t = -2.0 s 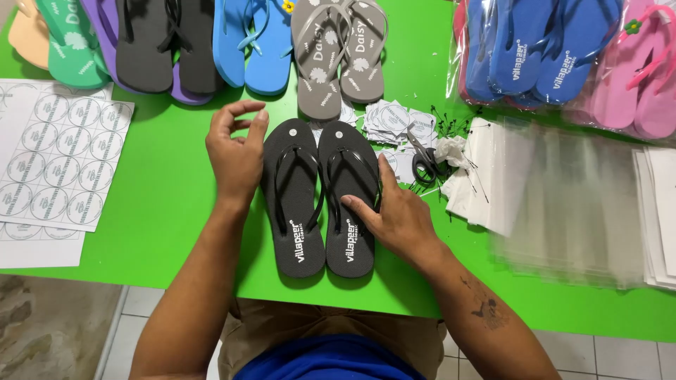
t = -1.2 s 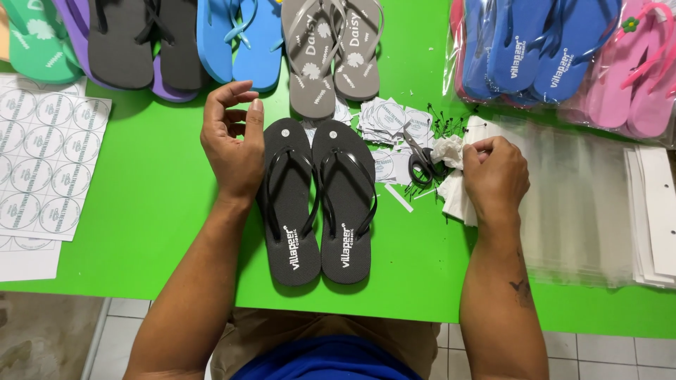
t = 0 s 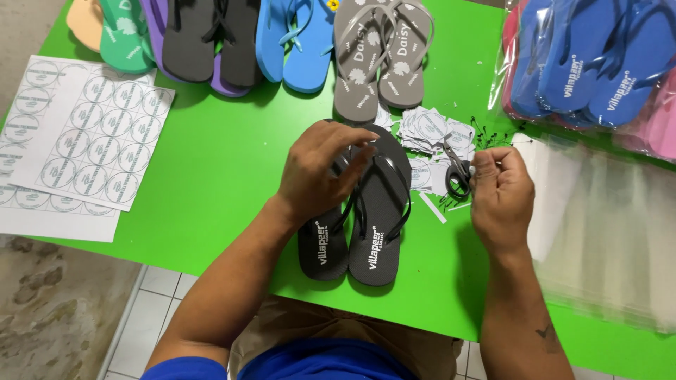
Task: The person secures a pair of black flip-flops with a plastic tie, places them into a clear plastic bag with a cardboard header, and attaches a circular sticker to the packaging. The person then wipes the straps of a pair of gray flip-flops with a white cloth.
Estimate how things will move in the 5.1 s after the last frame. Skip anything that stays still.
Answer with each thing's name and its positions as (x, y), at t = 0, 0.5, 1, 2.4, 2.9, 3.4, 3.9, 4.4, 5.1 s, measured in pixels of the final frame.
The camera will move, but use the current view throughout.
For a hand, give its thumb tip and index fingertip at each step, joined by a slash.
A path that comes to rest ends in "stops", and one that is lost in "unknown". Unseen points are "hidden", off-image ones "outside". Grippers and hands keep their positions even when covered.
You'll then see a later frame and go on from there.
thin black plastic tie: (472, 169) (402, 187) (380, 181) (368, 186) (383, 173) (377, 178) stops
left hand: (373, 147)/(378, 133) (400, 183)/(391, 181) (363, 168)/(344, 170) (357, 183)/(356, 178) (366, 181)/(378, 168) (371, 181)/(375, 172) (371, 181)/(376, 172) (371, 182)/(375, 175) (372, 181)/(373, 180)
right hand: (486, 151)/(474, 164) (408, 189)/(407, 183) (401, 194)/(403, 194) (375, 195)/(386, 198) (384, 181)/(385, 175) (383, 183)/(382, 181) (379, 183)/(378, 184) stops

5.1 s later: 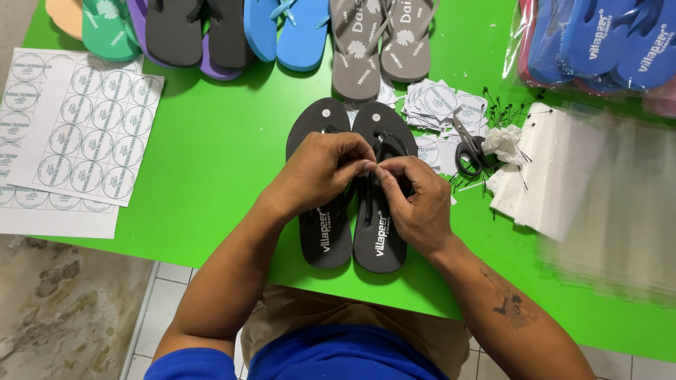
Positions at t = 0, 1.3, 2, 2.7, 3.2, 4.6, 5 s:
pair of black flip-flops: (353, 188) (353, 188) (351, 185) (339, 121) (357, 73) stops
clear plastic bag with white header: hidden hidden hidden hidden outside (618, 210) (500, 207)
left hand: (372, 165)/(373, 164) (370, 169)/(373, 167) (389, 185)/(369, 120) (345, 109)/(362, 71) (411, 66)/outside (443, 192)/(440, 188) (433, 191)/(431, 176)
right hand: (380, 165)/(376, 167) (380, 166)/(378, 170) (419, 142)/(426, 139) (449, 146)/(423, 147) (447, 146)/(427, 146) (582, 175)/(584, 192) (546, 191)/(606, 188)

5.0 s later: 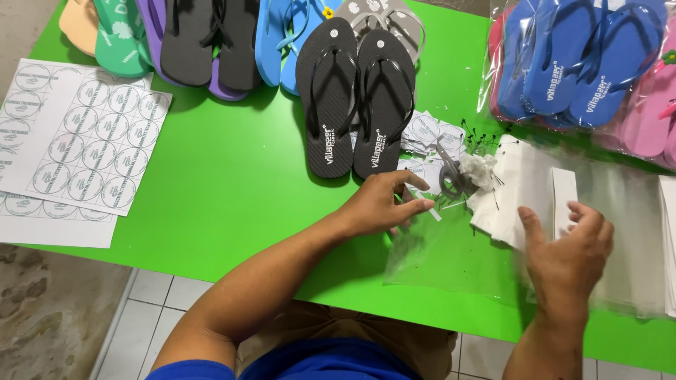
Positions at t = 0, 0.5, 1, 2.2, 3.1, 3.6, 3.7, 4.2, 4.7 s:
pair of black flip-flops: (354, 100) (354, 100) (354, 100) (354, 100) (354, 100) (359, 104) (359, 104) (361, 97) (388, 61)
clear plastic bag with white header: (486, 224) (505, 221) (477, 212) (335, 215) stops
left hand: (431, 206)/(428, 193) (426, 182)/(431, 181) (352, 158)/(356, 156) (319, 204)/(304, 167) (328, 79)/(301, 61) (332, 104)/(294, 96) (337, 110)/(299, 103) (334, 99)/(308, 82) (330, 91)/(310, 59)
right hand: (524, 210)/(574, 208) (570, 234)/(581, 256) (581, 224)/(557, 249) (323, 239)/(346, 188) (363, 235)/(397, 189) (401, 145)/(431, 131) (402, 129)/(429, 122) (408, 109)/(412, 110) (453, 84)/(483, 59)

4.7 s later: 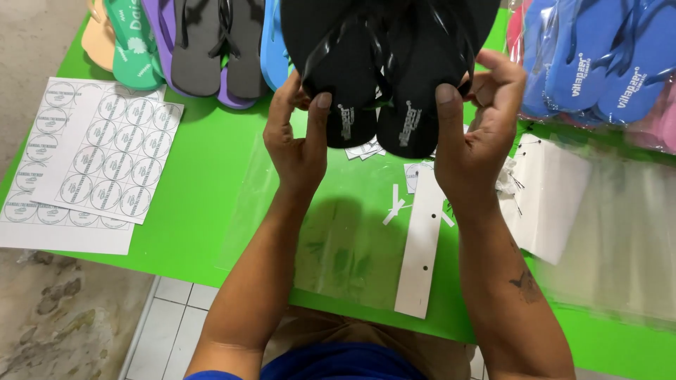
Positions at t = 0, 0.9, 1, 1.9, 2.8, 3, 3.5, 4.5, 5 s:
pair of black flip-flops: (386, 63) (470, 111) (469, 112) (479, 137) (455, 148) (454, 153) (441, 147) (447, 139) (443, 137)
left hand: (322, 98)/(301, 67) (418, 159)/(411, 141) (421, 165)/(414, 147) (407, 195)/(407, 158) (393, 128)/(389, 124) (394, 131)/(389, 127) (383, 120)/(382, 121) (367, 111)/(371, 130) (365, 111)/(371, 116)
right hand: (446, 88)/(478, 59) (440, 150)/(453, 139) (469, 136)/(469, 134) (631, 163)/(563, 91) (550, 128)/(553, 132) (547, 129)/(553, 135) (529, 131)/(534, 133) (535, 128)/(523, 123) (521, 128)/(515, 113)

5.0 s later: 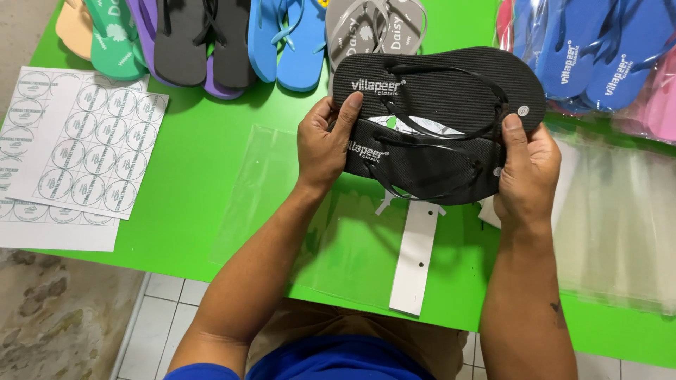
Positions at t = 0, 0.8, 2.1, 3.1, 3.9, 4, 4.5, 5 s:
pair of black flip-flops: (435, 125) (500, 167) (518, 256) (452, 246) (406, 241) (400, 244) (410, 235) (405, 230)
clear plastic bag with white header: (325, 217) (325, 217) (325, 218) (318, 221) (312, 213) (307, 214) (326, 207) (335, 202)
left hand: (356, 98)/(362, 105) (431, 126)/(413, 147) (415, 236)/(410, 197) (406, 235)/(427, 190) (391, 280)/(404, 227) (381, 282)/(394, 234) (376, 282)/(394, 238) (376, 281)/(387, 240)
right hand: (512, 115)/(506, 100) (571, 169)/(578, 151) (593, 239)/(592, 219) (522, 239)/(546, 204) (467, 248)/(488, 218) (474, 242)/(481, 219) (479, 238)/(476, 227) (462, 238)/(457, 220)

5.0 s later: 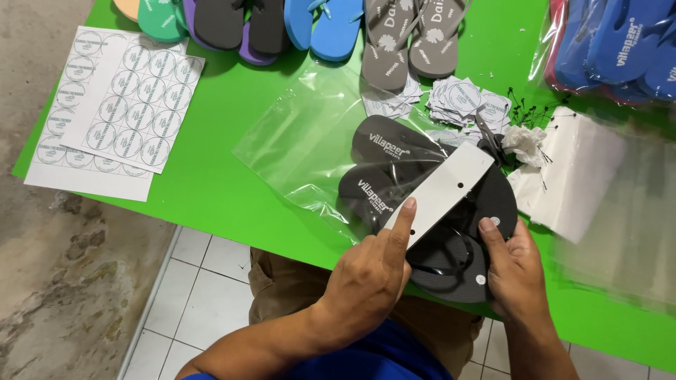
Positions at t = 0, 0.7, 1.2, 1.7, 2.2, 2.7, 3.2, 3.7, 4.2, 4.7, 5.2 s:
pair of black flip-flops: (428, 207) (400, 196) (394, 197) (385, 179) (369, 178) (358, 184) (356, 176) (356, 178) (341, 180) (329, 184) (330, 186)
clear plastic bag with white header: (359, 169) (342, 172) (336, 172) (366, 170) (357, 178) (351, 183) (365, 175) (363, 181) (351, 179) (348, 185) (353, 193)
left hand: (393, 251)/(408, 208) (397, 257)/(414, 218) (432, 196)/(455, 141) (429, 241)/(455, 193) (445, 268)/(476, 233) (458, 214)/(489, 169) (488, 241)/(491, 190) (457, 253)/(479, 214) (456, 242)/(478, 211) (455, 249)/(478, 217) (287, 159)/(273, 135)
right hand: (487, 219)/(483, 201) (454, 224)/(448, 214) (449, 227)/(450, 218) (453, 213)/(448, 200) (444, 213)/(440, 222) (437, 200)/(446, 189) (428, 214)/(426, 191) (441, 220)/(435, 186) (437, 220)/(421, 202) (404, 247)/(394, 208) (416, 210)/(407, 194)

